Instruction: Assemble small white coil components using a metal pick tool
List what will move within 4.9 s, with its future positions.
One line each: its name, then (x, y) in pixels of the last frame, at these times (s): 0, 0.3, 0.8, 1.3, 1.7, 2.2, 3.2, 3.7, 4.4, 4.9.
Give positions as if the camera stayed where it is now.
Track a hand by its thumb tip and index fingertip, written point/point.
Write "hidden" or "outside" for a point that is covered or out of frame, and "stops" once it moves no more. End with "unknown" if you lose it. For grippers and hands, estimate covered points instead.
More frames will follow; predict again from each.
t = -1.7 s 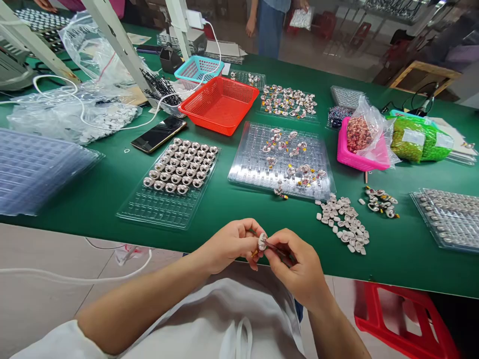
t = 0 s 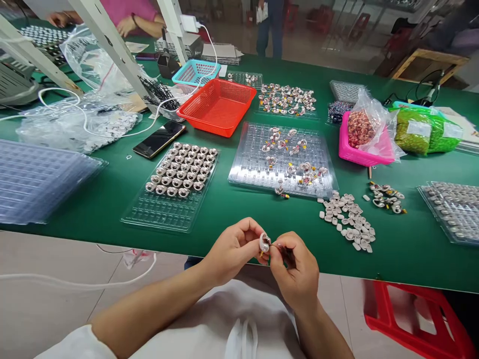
white ring-shaped coil component: (264, 243) (263, 246) (263, 255) (269, 242) (269, 238) (267, 237) (263, 239) (262, 246) (260, 241) (261, 239)
metal pick tool: (286, 255) (285, 257) (285, 267) (281, 239) (283, 230) (279, 233) (274, 252) (259, 269) (303, 247) (317, 276)
left hand: (274, 242)/(263, 241) (271, 248)/(262, 242) (268, 258)/(263, 250) (269, 243)/(273, 239) (263, 243)/(269, 241) (259, 241)/(268, 241) (264, 245)/(264, 239) (262, 247)/(264, 248) (265, 240)/(266, 234) (270, 240)/(267, 233)
right hand: (273, 249)/(272, 254) (274, 250)/(269, 248) (275, 261)/(266, 263) (270, 241)/(272, 246) (269, 238)/(270, 241) (266, 238)/(266, 243) (268, 250)/(262, 252) (266, 258)/(257, 255) (290, 246)/(284, 237) (294, 265)/(296, 255)

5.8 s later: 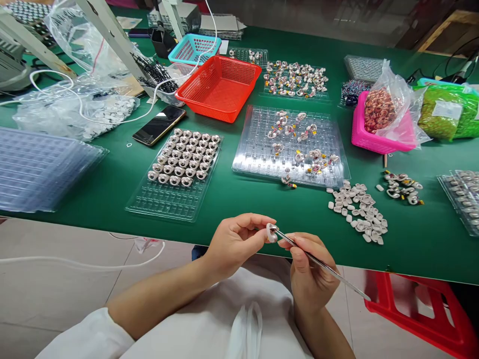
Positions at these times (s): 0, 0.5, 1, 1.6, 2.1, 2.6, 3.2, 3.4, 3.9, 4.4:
metal pick tool: (322, 264) (323, 265) (314, 286) (323, 257) (320, 272) (315, 285) (324, 254) (322, 250) (322, 263) (320, 278)
left hand: (281, 233)/(276, 226) (280, 234)/(276, 228) (277, 234)/(277, 228) (274, 236)/(276, 227) (275, 235)/(276, 227) (273, 234)/(274, 227) (272, 233)/(273, 227) (272, 233)/(274, 227) (271, 233)/(273, 227) (276, 231)/(274, 228)
right hand: (293, 250)/(297, 242) (293, 252)/(296, 246) (283, 260)/(283, 255) (293, 246)/(295, 240) (289, 255)/(293, 248) (284, 260)/(286, 253) (297, 243)/(296, 238) (296, 241)/(293, 237) (288, 249)/(292, 242) (283, 255)/(288, 247)

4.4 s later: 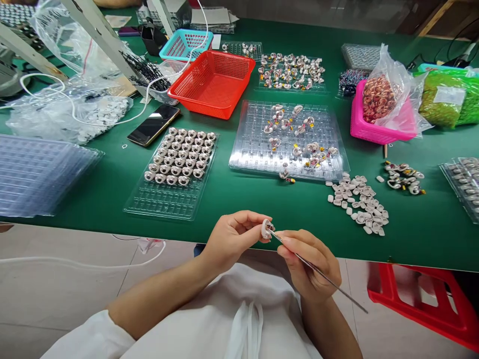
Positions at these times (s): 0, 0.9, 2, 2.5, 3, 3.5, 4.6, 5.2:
white ring-shaped coil component: (266, 229) (267, 231) (267, 231) (266, 227) (263, 226) (270, 236) (272, 244) (263, 232)
metal pick tool: (319, 271) (320, 243) (321, 264) (316, 261) (339, 269) (302, 246) (300, 236) (307, 227)
left hand: (274, 226)/(272, 223) (272, 228)/(271, 220) (275, 231)/(273, 223) (273, 228)/(271, 223) (271, 228)/(268, 226) (280, 234)/(278, 230) (273, 243)/(281, 237) (270, 228)/(272, 227)
right hand: (282, 249)/(285, 241) (291, 234)/(290, 230) (286, 245)/(290, 239) (284, 246)/(289, 236) (303, 248)/(295, 241) (273, 237)/(273, 236) (273, 243)/(280, 242) (282, 235)/(276, 231)

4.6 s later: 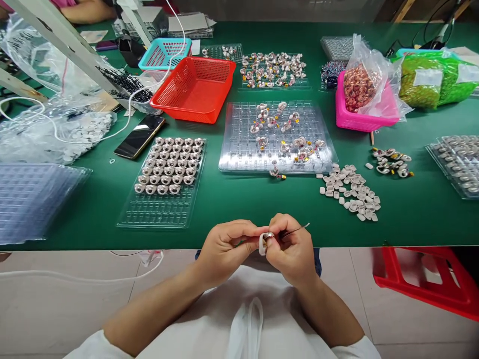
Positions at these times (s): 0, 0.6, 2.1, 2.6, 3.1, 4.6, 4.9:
white ring-shaped coil component: (265, 242) (254, 231) (263, 237) (261, 241) (264, 238) (261, 234) (261, 229)
metal pick tool: (292, 231) (297, 222) (291, 225) (285, 227) (290, 223) (272, 274) (324, 277)
left hand: (266, 241)/(272, 234) (260, 226)/(263, 225) (262, 232)/(271, 227) (259, 240)/(268, 239) (265, 236)/(267, 230) (267, 232)/(265, 230) (262, 230)/(261, 231)
right hand: (266, 240)/(273, 239) (274, 232)/(269, 229) (266, 234)/(270, 237) (263, 243)/(266, 234) (266, 232)/(270, 232) (269, 242)/(261, 239) (296, 245)/(293, 241)

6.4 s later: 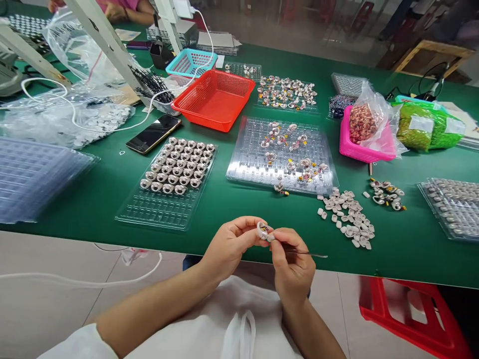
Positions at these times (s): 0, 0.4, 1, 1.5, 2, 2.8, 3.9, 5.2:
white ring-shaped coil component: (263, 230) (264, 234) (262, 242) (259, 241) (260, 244) (265, 244) (262, 236) (263, 227)
metal pick tool: (303, 252) (276, 263) (302, 246) (295, 248) (300, 246) (292, 253) (284, 265) (297, 248)
left hand: (270, 230)/(268, 229) (270, 233)/(267, 230) (266, 241)/(265, 238) (261, 240)/(262, 238) (254, 240)/(262, 240) (259, 241)/(268, 238) (268, 236)/(264, 233) (266, 230)/(267, 231)
right hand: (275, 242)/(273, 238) (272, 241)/(269, 234) (273, 244)/(273, 243) (267, 246)/(267, 244) (269, 247)/(272, 239) (267, 245)/(264, 240) (271, 249)/(266, 238) (274, 249)/(274, 241)

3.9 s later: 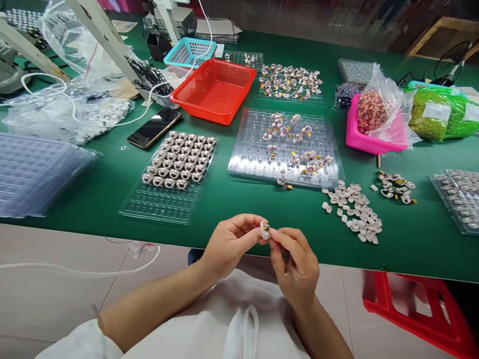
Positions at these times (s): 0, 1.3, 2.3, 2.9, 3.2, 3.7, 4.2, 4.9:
white ring-shaped coil component: (265, 230) (266, 221) (269, 245) (268, 248) (270, 249) (273, 249) (275, 249) (279, 248)
metal pick tool: (287, 259) (301, 242) (302, 248) (310, 258) (308, 256) (306, 252) (308, 249) (302, 241)
left hand: (271, 230)/(267, 227) (269, 224)/(270, 225) (264, 242)/(271, 240) (263, 244)/(273, 239) (265, 245)/(275, 240) (267, 244)/(278, 240) (268, 245)/(279, 241) (274, 250)/(284, 243)
right hand: (274, 244)/(269, 232) (277, 243)/(278, 236) (278, 245)/(275, 241) (277, 248)/(275, 243) (277, 248)/(276, 243) (278, 247)/(278, 243) (279, 247)/(278, 243) (280, 244)/(274, 238)

